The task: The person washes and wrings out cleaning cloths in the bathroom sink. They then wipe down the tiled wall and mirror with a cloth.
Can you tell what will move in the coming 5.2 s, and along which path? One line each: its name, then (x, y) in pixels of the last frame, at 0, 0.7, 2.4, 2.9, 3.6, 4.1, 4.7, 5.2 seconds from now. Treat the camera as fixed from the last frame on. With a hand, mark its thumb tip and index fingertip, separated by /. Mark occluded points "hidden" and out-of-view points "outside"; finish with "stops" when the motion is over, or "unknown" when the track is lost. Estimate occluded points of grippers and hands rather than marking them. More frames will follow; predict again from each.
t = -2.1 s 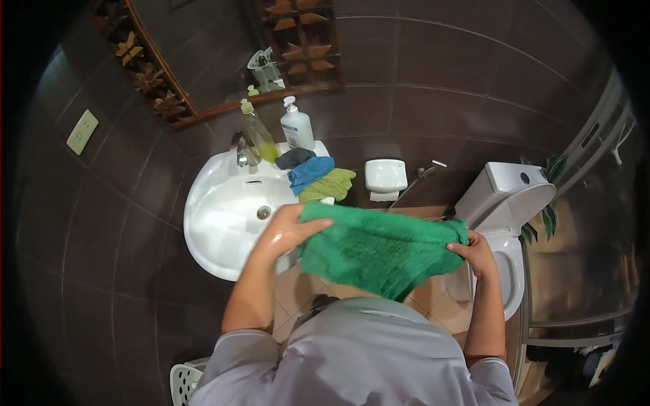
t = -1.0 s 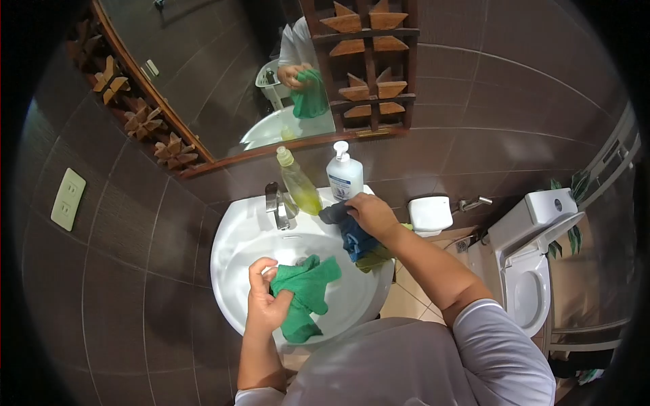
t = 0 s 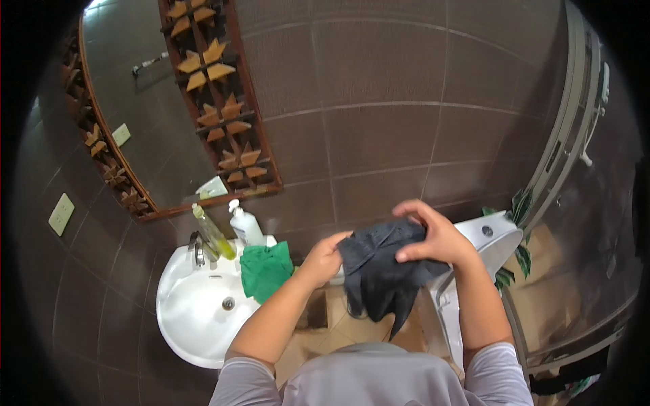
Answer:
dark gray cloth: (384, 272) (411, 216) outside (327, 88) (378, 28) (383, 98) (333, 154) (300, 243)
left hand: (353, 242)/(362, 231) (460, 213)/(467, 207) outside (295, 18)/(293, 6) (338, 49)/(337, 34) (362, 126)/(365, 107) (329, 195)/(318, 189) (311, 244)/(299, 243)
right hand: (397, 247)/(397, 214) (419, 222)/(411, 218) outside (294, 109)/(271, 95) (336, 34)/(333, 14) (373, 101)/(367, 88) (323, 161)/(310, 149) (301, 231)/(290, 228)

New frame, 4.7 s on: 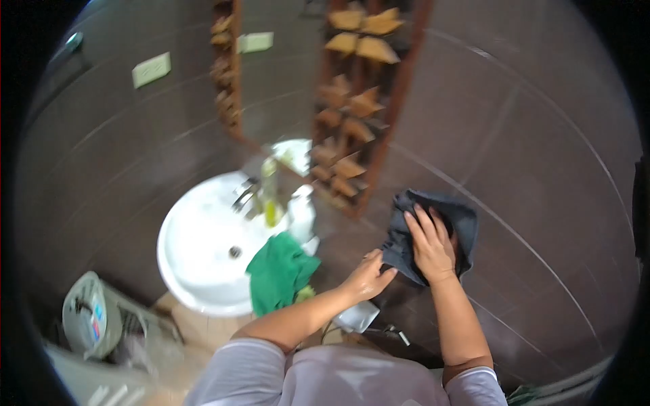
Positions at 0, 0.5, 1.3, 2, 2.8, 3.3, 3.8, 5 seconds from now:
dark gray cloth: (431, 235) (323, 286) (274, 305) (162, 263) (205, 227) (197, 219) (196, 226) (174, 205)
left hand: (391, 268)/(388, 251) (330, 296)/(325, 282) (293, 335)/(288, 317) (159, 240)/(163, 233) (212, 217)/(219, 218) (181, 236)/(178, 240) (182, 221)/(183, 219) (178, 199)/(176, 198)
right hand: (415, 234)/(414, 213) (331, 282)/(326, 269) (288, 307)/(273, 298) (175, 269)/(173, 247) (196, 207)/(202, 207) (212, 206)/(204, 212) (220, 215)/(224, 209) (161, 189)/(176, 187)

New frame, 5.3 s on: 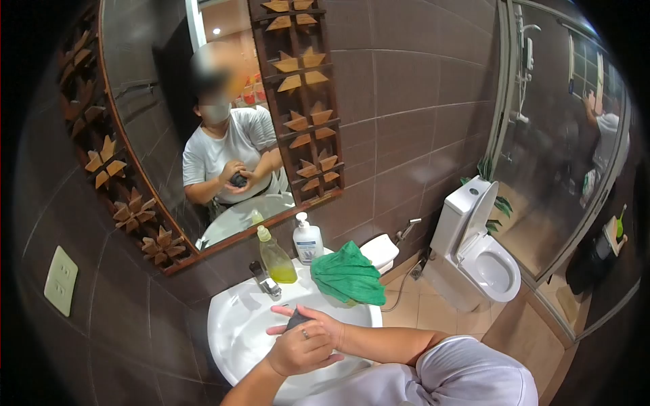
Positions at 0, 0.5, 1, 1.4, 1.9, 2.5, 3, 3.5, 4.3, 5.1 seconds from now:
dark gray cloth: (298, 321) (281, 329) (300, 317) (295, 314) (289, 327) (283, 342) hidden hidden hidden (297, 315)
left hand: (333, 352)/(325, 349) (261, 304)/(274, 304) (306, 324)/(296, 324) (284, 311)/(290, 311) (266, 310)/(270, 304) (306, 317)/(312, 319) (305, 323)/(311, 326) (315, 332)/(320, 331) (319, 333)/(331, 333) (316, 295)/(308, 306)
right hand: (296, 302)/(276, 310) (285, 319)/(276, 319) (296, 291)/(285, 298) (289, 288)/(296, 290) (280, 333)/(271, 328) (286, 368)/(285, 362) (290, 358)/(285, 353) (306, 365)/(302, 366) (299, 305)/(297, 302) (299, 288)/(292, 284)

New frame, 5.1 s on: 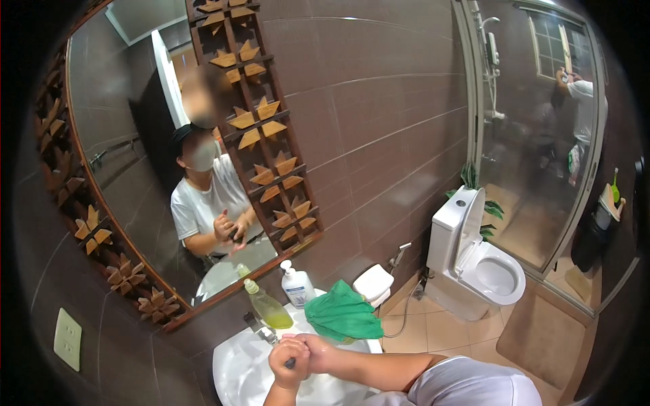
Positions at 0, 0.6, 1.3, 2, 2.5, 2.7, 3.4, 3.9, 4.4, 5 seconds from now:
dark gray cloth: (289, 362) hidden hidden hidden (291, 365) (287, 366) (266, 368) (294, 371) (406, 319) (442, 232)
left hand: (302, 344)/(296, 354) (252, 341)/(260, 351) (297, 358)/(285, 375) (304, 357)/(296, 376) (303, 358)/(296, 374) (304, 359)/(300, 373) (266, 351)/(278, 358) (281, 371)/(283, 367) (402, 324)/(398, 305) (422, 208)/(425, 201)
right hand: (291, 335)/(283, 332) (272, 384)/(269, 381) outside (290, 402)/(284, 398) (287, 397)/(281, 395) (289, 398)/(282, 395) (283, 379)/(279, 376) (369, 361)/(365, 353) (419, 317)/(411, 302) (459, 233)/(453, 232)

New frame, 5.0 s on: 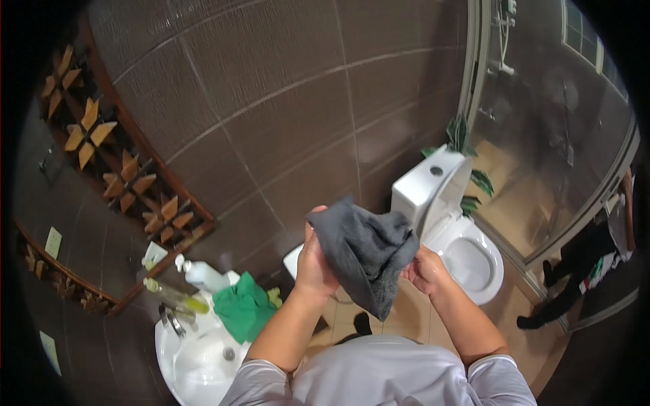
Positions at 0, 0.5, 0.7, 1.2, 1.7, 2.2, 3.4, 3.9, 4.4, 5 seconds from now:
dark gray cloth: (364, 252) (386, 151) (386, 133) outside outside outside (201, 56) (280, 194) (289, 14) (337, 89)
left hand: (318, 222)/(332, 205) (411, 128)/(420, 109) (384, 108)/(387, 93) outside outside outside (169, 59)/(148, 51) (277, 189)/(256, 187) outside (333, 93)/(316, 78)
right hand: (404, 245)/(395, 238) (376, 133)/(362, 133) (389, 89)/(376, 87) outside outside outside (173, 50)/(161, 36) (302, 199)/(293, 195) outside (330, 105)/(328, 83)

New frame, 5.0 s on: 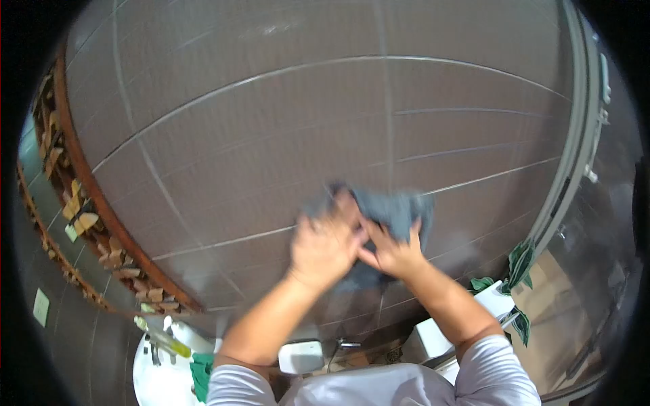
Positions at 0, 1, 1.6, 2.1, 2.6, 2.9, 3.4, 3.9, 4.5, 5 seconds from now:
dark gray cloth: (371, 228) (485, 180) outside (558, 89) outside (567, 99) (556, 107) (471, 133) (512, 220) (472, 211)
left hand: (361, 236)/(345, 205) (480, 163)/(485, 140) outside outside outside outside outside (399, 124)/(441, 107) (346, 257)/(352, 225) (370, 271)/(384, 231)
right hand: (357, 246)/(361, 217) (460, 170)/(496, 144) outside (549, 73)/(556, 63) unknown

